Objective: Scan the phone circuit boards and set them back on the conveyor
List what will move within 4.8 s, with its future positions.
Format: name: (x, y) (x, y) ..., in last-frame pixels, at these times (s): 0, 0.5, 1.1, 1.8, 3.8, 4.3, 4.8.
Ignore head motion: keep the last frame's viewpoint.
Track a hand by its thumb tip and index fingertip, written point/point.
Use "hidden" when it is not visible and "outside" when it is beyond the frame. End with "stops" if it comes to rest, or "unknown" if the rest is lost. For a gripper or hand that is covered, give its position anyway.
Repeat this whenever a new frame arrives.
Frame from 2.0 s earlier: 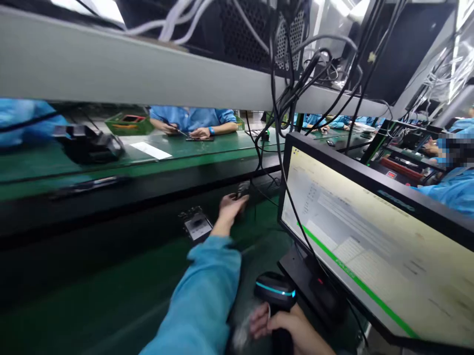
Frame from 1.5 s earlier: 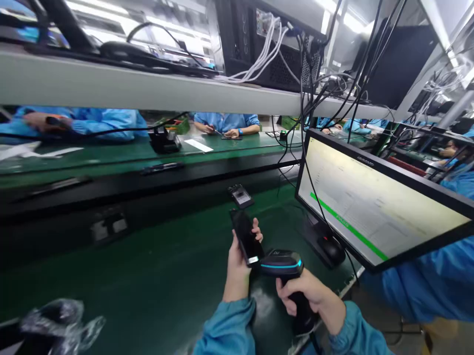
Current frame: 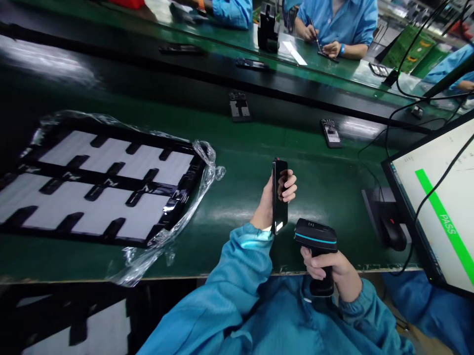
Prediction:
black barcode scanner: (316, 241) (313, 230) (308, 226) (326, 222) (321, 235) (320, 230) (331, 233)
open-backed black phone: (280, 196) (296, 193) (297, 189) (297, 194) (308, 193) stops
left hand: (281, 169)/(291, 175) (300, 180)/(294, 183) (287, 176)/(288, 187) (289, 179)/(289, 185) (305, 184)/(296, 180) (306, 187)/(297, 184) (305, 182)/(292, 170)
right hand: (315, 265)/(308, 257) (305, 249)/(309, 241) (298, 243)/(300, 235) (304, 237)/(312, 243) (310, 251)/(312, 245) (305, 247)/(307, 237) (317, 243)/(316, 232)

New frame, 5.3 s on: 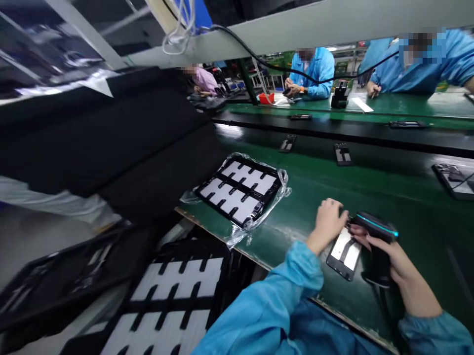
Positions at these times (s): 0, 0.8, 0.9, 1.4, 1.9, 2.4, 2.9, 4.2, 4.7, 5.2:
black barcode scanner: (377, 235) (371, 227) (371, 229) (371, 230) (368, 229) (367, 236) (384, 227) (460, 276) (427, 260) (400, 287)
open-backed black phone: (346, 250) (433, 179) stops
open-backed black phone: (342, 153) (342, 153) (342, 153) (342, 153) (342, 153) (342, 153) (342, 153) (384, 159) (359, 175) (351, 214)
black tray with gray pads: (238, 189) (228, 182) (222, 180) (164, 304) (190, 290) (190, 290) (190, 290) hidden hidden hidden
flat silver battery: hidden hidden hidden (270, 189) (274, 189) (343, 204) (359, 231) (434, 182) stops
left hand: (336, 208)/(333, 205) (239, 176)/(246, 174) (226, 176)/(236, 172) (174, 308)/(183, 287) (272, 186)/(269, 181) (332, 193)/(330, 185) (343, 219)/(343, 212) (400, 171)/(383, 158) (346, 168)/(356, 170) (335, 193)/(349, 192)
right hand: (369, 239)/(361, 232) (361, 231)/(355, 226) (361, 230)/(355, 225) (360, 230)/(355, 225) (360, 232)/(354, 224) (360, 248)/(355, 241) (376, 233)/(367, 226) (446, 274)/(434, 258) (413, 270)/(406, 268) (391, 311)/(386, 307)

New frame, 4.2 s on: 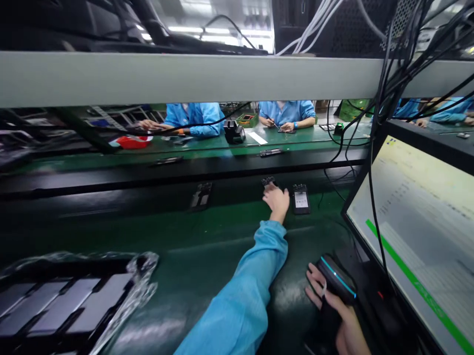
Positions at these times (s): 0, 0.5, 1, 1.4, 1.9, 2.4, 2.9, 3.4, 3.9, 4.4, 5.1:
black barcode scanner: (337, 283) (303, 298) outside outside (255, 352) (229, 341) (251, 345) outside outside outside (296, 317)
open-backed black phone: (270, 188) (243, 223) (243, 267) (247, 273) (259, 280) (258, 269) (257, 287) (263, 277) (265, 277) (266, 276) (283, 287)
left hand: (291, 191)/(276, 183) (221, 220)/(241, 213) (206, 263)/(227, 251) (223, 265)/(243, 255) (246, 267)/(243, 266) (226, 269)/(235, 279) (228, 278)/(229, 288) (238, 281)/(235, 284) (240, 280)/(234, 280) (243, 277)/(237, 275) (278, 274)/(266, 259)
right hand: (328, 290)/(321, 274) (291, 327)/(291, 323) outside outside outside outside outside outside outside outside (276, 335)/(278, 309)

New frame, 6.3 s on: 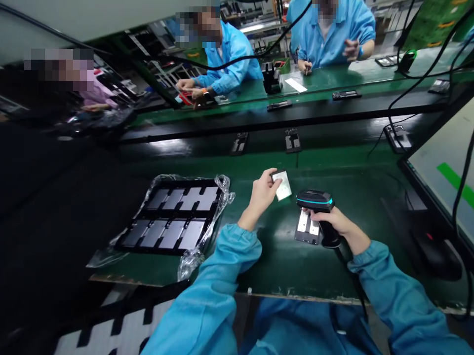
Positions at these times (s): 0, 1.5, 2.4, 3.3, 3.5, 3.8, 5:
black barcode scanner: (316, 205) (350, 200) (323, 233) (303, 237) (304, 239) (292, 242) (310, 248)
open-backed black phone: (293, 141) (290, 149) (294, 206) (294, 208) (293, 208) (292, 203) (291, 211)
flat silver battery: (282, 185) (338, 147) stops
left hand: (279, 180)/(276, 171) (298, 137)/(297, 144) (289, 192)/(289, 192) (285, 194)/(288, 197) (275, 193)/(283, 199) (275, 194)/(278, 206) (275, 201)/(279, 204)
right hand: (310, 219)/(307, 213) (340, 210)/(341, 216) (303, 245)/(307, 242) (301, 256)/(302, 254) (299, 259)/(304, 258) (287, 263)/(285, 252) (294, 265)/(294, 247)

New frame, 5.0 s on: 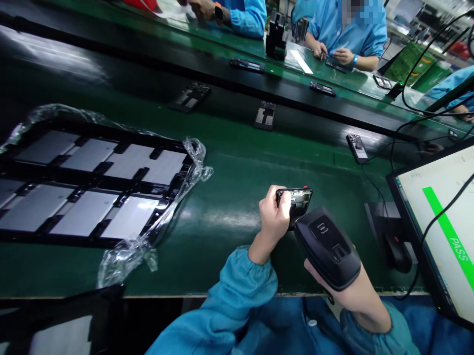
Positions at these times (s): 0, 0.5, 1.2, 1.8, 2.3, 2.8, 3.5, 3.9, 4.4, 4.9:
black barcode scanner: (327, 249) (317, 269) (318, 218) (304, 195) (302, 203) (313, 197) (315, 189) (338, 215) (355, 177) (370, 199)
open-backed black phone: (295, 204) (301, 204) (292, 213) (286, 221) (286, 221) (286, 221) (286, 221) (303, 226) (325, 175) (348, 137)
flat silver battery: (131, 218) (131, 218) (131, 218) (140, 211) (275, 178) (276, 181) (304, 221) (315, 234) (331, 176) (349, 140)
left hand: (286, 192)/(287, 196) (296, 197)/(289, 195) (302, 206)/(286, 179) (148, 217)/(144, 196) (269, 164)/(265, 157) (266, 170)/(263, 162) (290, 208)/(290, 200) (296, 214)/(283, 195) (319, 168)/(313, 154) unknown
right hand: (309, 267)/(307, 248) (312, 291)/(310, 269) (308, 229)/(308, 214) (298, 204)/(292, 198) (298, 219)/(297, 213) (307, 211)/(304, 209) (310, 195)/(302, 188) (333, 215)/(326, 203) (350, 179)/(345, 175) (360, 197)/(356, 194)

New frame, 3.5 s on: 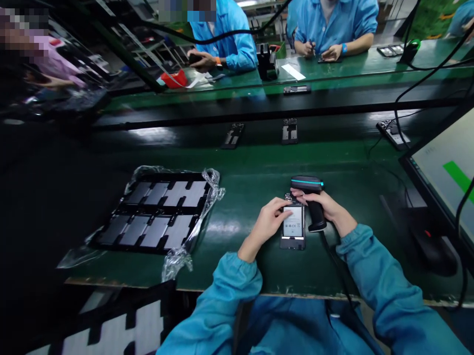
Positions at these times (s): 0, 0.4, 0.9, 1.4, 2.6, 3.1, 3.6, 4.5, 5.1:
black barcode scanner: (308, 189) (336, 212) (354, 168) (371, 189) (270, 200) (275, 210) (296, 216) (295, 228) (274, 224)
open-backed black phone: (293, 223) (306, 227) (323, 171) (337, 128) stops
open-backed black phone: (290, 130) (290, 130) (290, 130) hidden (269, 182) (263, 183) (276, 188) (285, 201) (285, 194)
flat silver battery: (293, 222) (308, 233) (326, 171) (339, 132) stops
left hand: (289, 211)/(291, 204) (299, 216)/(285, 199) (319, 166)/(312, 155) unknown
right hand: (303, 195)/(297, 191) (328, 212)/(324, 201) (347, 171)/(344, 168) (357, 189)/(354, 187) (255, 217)/(269, 191) (255, 238)/(276, 196) (271, 248)/(286, 214) (285, 244)/(293, 244) (267, 248)/(270, 240)

